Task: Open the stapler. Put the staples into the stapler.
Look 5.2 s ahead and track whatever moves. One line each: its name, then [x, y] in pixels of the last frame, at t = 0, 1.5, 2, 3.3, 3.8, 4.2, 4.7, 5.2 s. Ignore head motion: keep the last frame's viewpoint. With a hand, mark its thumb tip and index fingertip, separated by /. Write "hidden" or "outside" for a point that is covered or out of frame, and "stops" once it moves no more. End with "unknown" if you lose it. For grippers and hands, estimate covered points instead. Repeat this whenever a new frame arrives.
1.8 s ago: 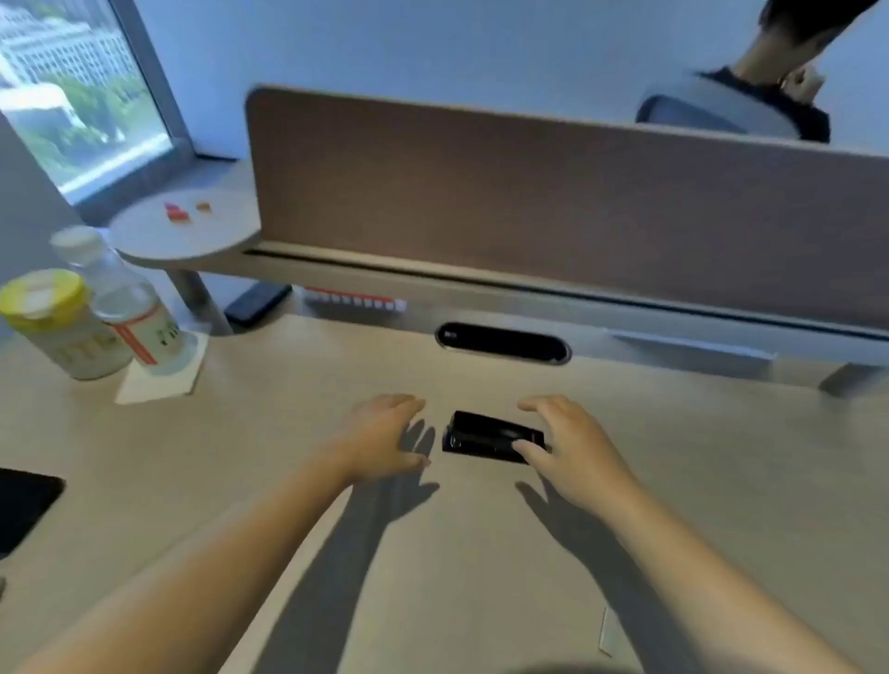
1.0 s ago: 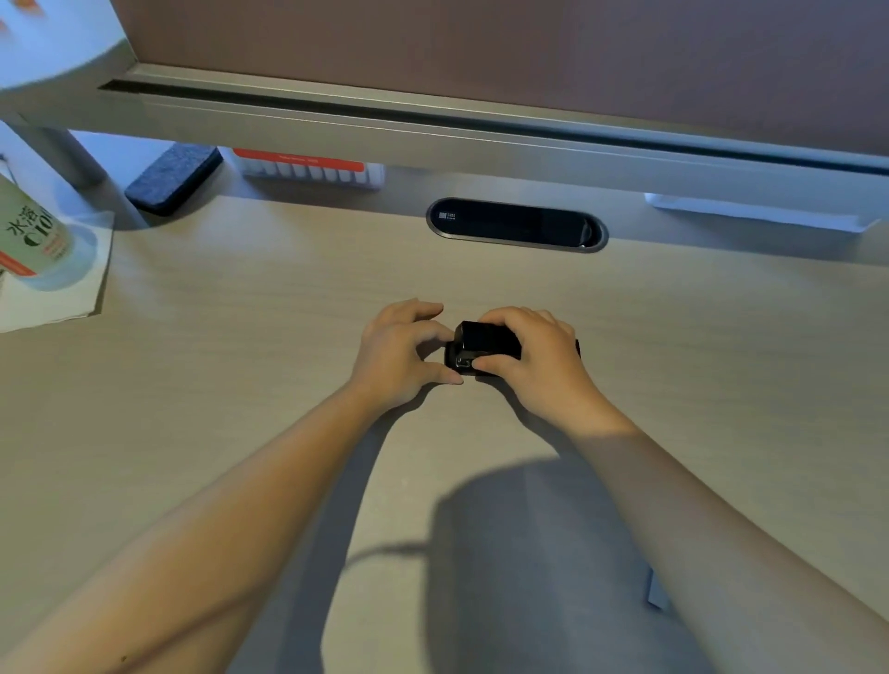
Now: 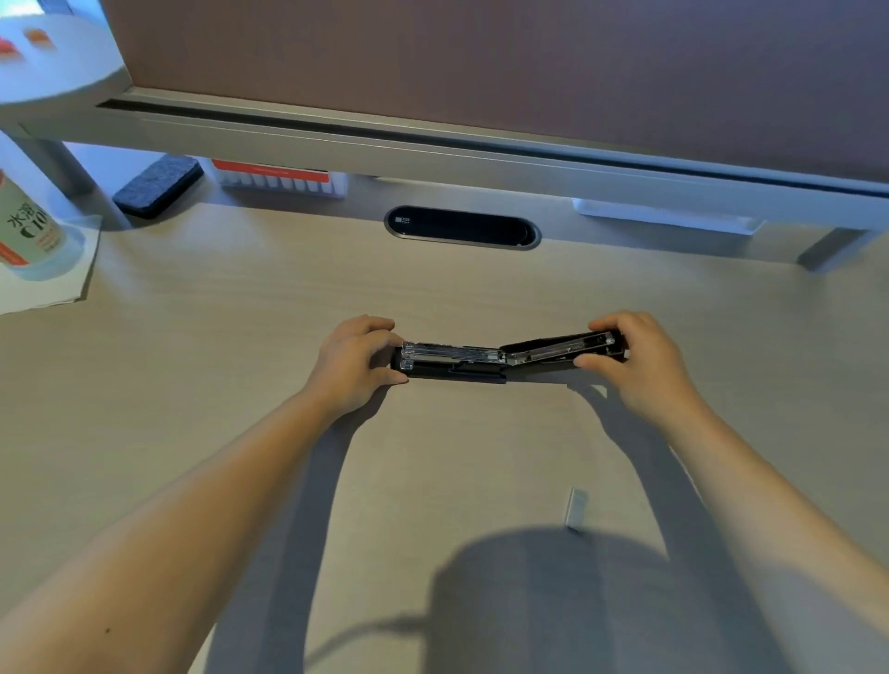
black stapler: [479, 361] [499, 459] [484, 452] stops
silver strip of staples: [575, 509] [511, 471] [458, 440] [461, 431] [452, 429] stops
left hand: [403, 376]/[403, 345] [429, 454]/[427, 412] stops
right hand: [575, 351]/[582, 321] [517, 473]/[514, 440] [468, 439]/[458, 414] [469, 433]/[486, 440] [455, 430]/[469, 433] [460, 416]/[476, 437] [461, 406]/[479, 459] [449, 411]/[464, 442]

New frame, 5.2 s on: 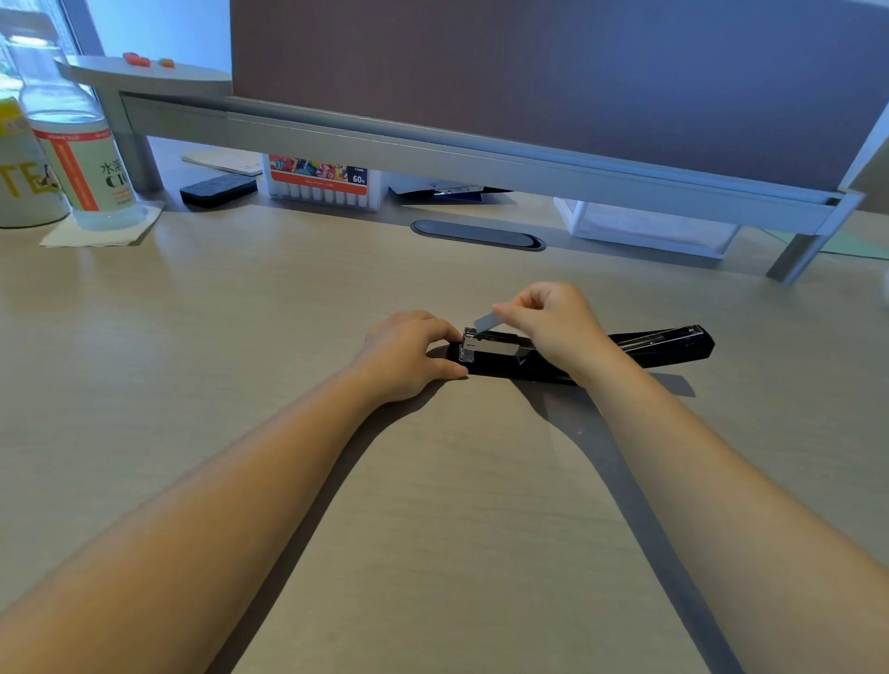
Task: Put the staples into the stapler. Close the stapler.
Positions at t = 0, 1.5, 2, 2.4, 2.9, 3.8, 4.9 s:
left hand: [467, 364]/[462, 336] [466, 363]/[463, 336] [466, 362]/[463, 334] [466, 362]/[463, 335] [457, 356]/[455, 330] [455, 355]/[457, 331] [475, 306]/[473, 334]
right hand: [489, 303]/[506, 325] [498, 330]/[496, 318] [500, 346]/[498, 318] [496, 345]/[490, 331] [610, 357]/[645, 327] [532, 293]/[539, 237] [531, 366]/[536, 320]

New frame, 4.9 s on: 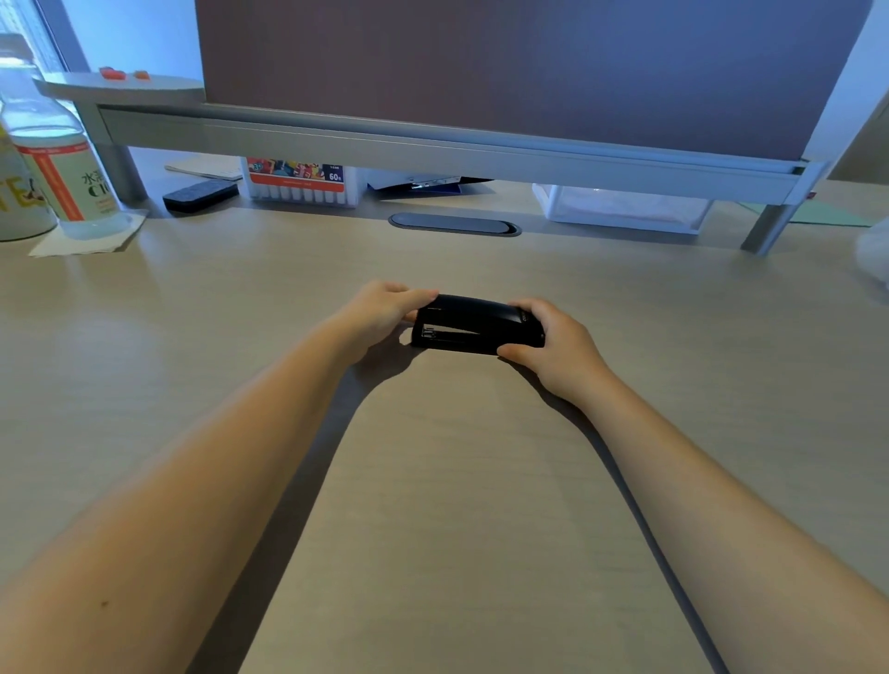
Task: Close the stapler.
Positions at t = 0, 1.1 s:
black stapler: [478, 325] [475, 259]
left hand: [439, 287]/[439, 314] [437, 285]/[419, 254]
right hand: [497, 341]/[501, 298] [497, 281]/[517, 246]

